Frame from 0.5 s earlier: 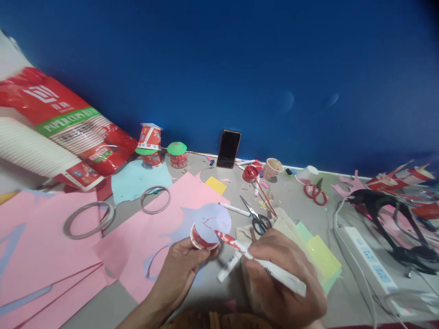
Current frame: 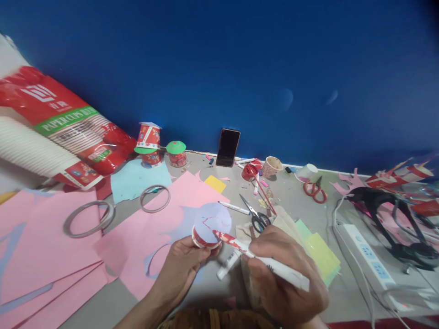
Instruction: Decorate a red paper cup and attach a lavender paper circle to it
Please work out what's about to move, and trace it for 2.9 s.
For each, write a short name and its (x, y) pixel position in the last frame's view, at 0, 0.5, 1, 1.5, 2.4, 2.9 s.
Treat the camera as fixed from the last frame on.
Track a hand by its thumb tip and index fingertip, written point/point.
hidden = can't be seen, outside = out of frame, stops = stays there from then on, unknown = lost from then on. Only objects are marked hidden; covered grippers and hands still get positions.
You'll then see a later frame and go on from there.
white and red marker pen: (260, 259) (269, 258) (268, 259) (280, 250) (271, 250) (271, 249)
right hand: (256, 251)/(250, 254) (265, 253)/(259, 255) (265, 254)/(259, 257) (273, 244)/(271, 248) (266, 245)/(262, 249) (267, 243)/(263, 249)

